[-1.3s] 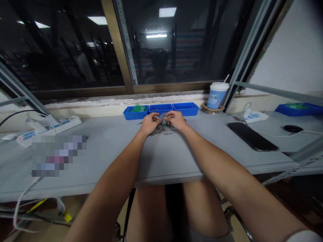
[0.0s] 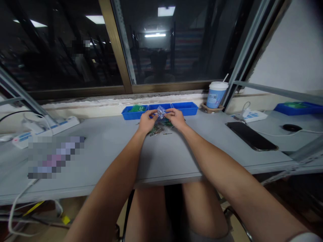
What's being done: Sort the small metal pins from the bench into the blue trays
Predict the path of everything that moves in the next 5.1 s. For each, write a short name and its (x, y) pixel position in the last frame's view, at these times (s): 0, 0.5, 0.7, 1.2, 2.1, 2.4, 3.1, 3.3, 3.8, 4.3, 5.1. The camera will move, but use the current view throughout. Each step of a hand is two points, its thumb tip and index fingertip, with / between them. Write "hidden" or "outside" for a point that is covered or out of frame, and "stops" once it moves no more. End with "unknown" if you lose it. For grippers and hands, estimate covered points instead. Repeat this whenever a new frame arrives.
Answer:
small clear plastic bag: (161, 112) (153, 114) (151, 113) hidden hidden hidden hidden hidden hidden hidden hidden
small clear plastic bag: hidden hidden hidden (158, 122) (160, 119) (162, 118) (160, 112) (161, 111) (149, 110) (151, 110) hidden
left hand: (158, 115)/(158, 111) (156, 116)/(152, 106) (153, 116)/(152, 109) (155, 127)/(157, 121) (159, 120)/(159, 117) (158, 118)/(160, 119) (160, 117)/(158, 111) (159, 118)/(159, 115) (151, 117)/(148, 108) (153, 114)/(149, 102) (157, 123)/(160, 117)
right hand: (164, 115)/(165, 112) (165, 119)/(164, 114) (165, 120)/(164, 117) (158, 128)/(158, 121) (162, 120)/(162, 118) (164, 117)/(164, 117) (162, 115)/(165, 116) (163, 115)/(165, 116) (165, 119)/(164, 118) (166, 121)/(163, 120) (161, 124)/(162, 122)

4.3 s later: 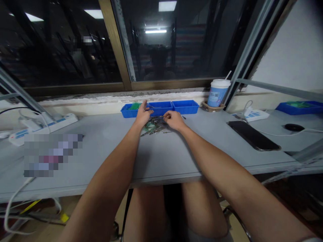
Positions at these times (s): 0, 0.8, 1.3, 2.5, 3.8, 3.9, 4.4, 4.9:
small clear plastic bag: hidden (160, 119) (160, 116) (161, 114) (152, 109) hidden hidden hidden
small clear plastic bag: hidden hidden hidden hidden hidden hidden (159, 121) (159, 114)
left hand: (152, 112)/(149, 99) (156, 121)/(159, 115) (160, 117)/(161, 116) (158, 117)/(160, 116) (151, 115)/(154, 111) (151, 118)/(155, 117) (153, 124)/(159, 116) (158, 116)/(157, 113)
right hand: (165, 119)/(163, 118) (161, 122)/(161, 120) (162, 117)/(163, 116) (163, 115)/(162, 113) (163, 122)/(161, 117) (163, 122)/(159, 116) (162, 121)/(158, 120) (160, 114)/(160, 114)

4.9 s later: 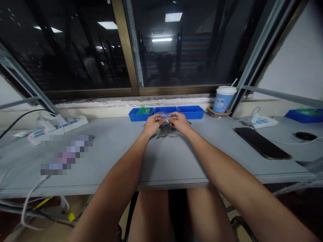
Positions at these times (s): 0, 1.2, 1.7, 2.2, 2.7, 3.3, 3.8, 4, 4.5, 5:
small clear plastic bag: (166, 118) (160, 110) (162, 108) hidden hidden hidden hidden hidden hidden hidden
small clear plastic bag: hidden hidden hidden hidden (165, 124) (166, 121) (167, 120) (167, 117) (161, 112) hidden
left hand: (165, 120)/(164, 117) (156, 113)/(157, 111) (159, 108)/(160, 107) (157, 116)/(161, 114) (162, 126)/(165, 124) (165, 123)/(164, 113) (165, 121)/(166, 119) (164, 120)/(163, 115) (162, 116)/(160, 107) (154, 123)/(158, 120)
right hand: (166, 119)/(167, 118) (169, 121)/(169, 119) (169, 123)/(167, 122) (171, 124)/(169, 122) (170, 126)/(168, 124) (168, 121)/(169, 120) (169, 122)/(169, 121) (168, 121)/(168, 117) (172, 122)/(170, 117) (171, 128)/(167, 123)

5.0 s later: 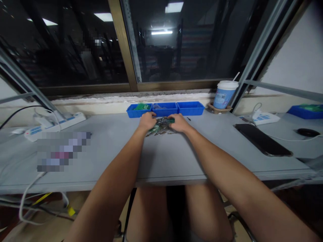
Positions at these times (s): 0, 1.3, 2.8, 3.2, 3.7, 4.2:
small green plastic bag: (171, 121) hidden (172, 119) (168, 121) (166, 116) (164, 116)
left hand: (153, 120)/(157, 116) (161, 117)/(164, 116) (155, 122)/(158, 120) (160, 123)/(161, 123) (165, 117)/(163, 115) (160, 118)/(162, 118)
right hand: (170, 125)/(166, 119) (165, 119)/(167, 118) (171, 122)/(167, 118) (166, 122)/(165, 122) (168, 109)/(167, 114) (168, 118)/(167, 116)

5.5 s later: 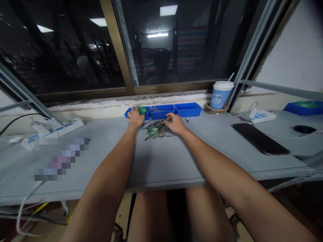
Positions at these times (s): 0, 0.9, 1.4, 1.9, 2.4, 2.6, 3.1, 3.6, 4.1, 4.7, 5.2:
small metal pin: hidden hidden hidden hidden hidden hidden (168, 120) (166, 115) (167, 113) (175, 108) hidden
left hand: (145, 114)/(140, 108) (154, 116)/(147, 112) (156, 111)/(153, 106) (168, 121)/(168, 120) (168, 125)/(166, 124) (168, 125)/(166, 124) (168, 123)/(168, 117) (166, 118)/(168, 116) (164, 114)/(165, 115) (162, 116)/(160, 112) (163, 119)/(159, 117)
right hand: (164, 121)/(165, 117) (163, 124)/(163, 121) (164, 126)/(167, 124) (168, 122)/(166, 122) (170, 123)/(172, 122) (169, 125)/(168, 125) (169, 121)/(165, 119) (166, 115)/(165, 112) (167, 112)/(168, 118) (175, 116)/(174, 108) (178, 118)/(182, 105)

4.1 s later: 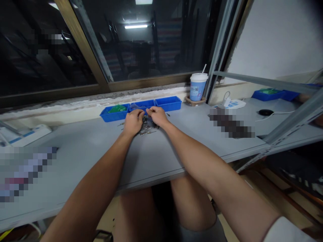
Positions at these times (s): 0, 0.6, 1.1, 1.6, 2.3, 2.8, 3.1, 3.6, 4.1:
small metal pin: (146, 111) (155, 104) hidden hidden hidden hidden hidden hidden hidden
left hand: (143, 112)/(145, 113) (141, 114)/(139, 110) (143, 118)/(139, 116) (149, 121)/(144, 119) (149, 121)/(145, 119) (149, 121)/(145, 119) (139, 117)/(138, 115) (133, 118)/(134, 115) (139, 115)/(142, 115)
right hand: (146, 110)/(148, 115) (155, 113)/(154, 105) (159, 115)/(162, 101) (157, 113)/(161, 100) (158, 114)/(164, 101) (159, 113)/(164, 101) (162, 111)/(165, 100) (152, 115)/(148, 103) (146, 121)/(140, 112)

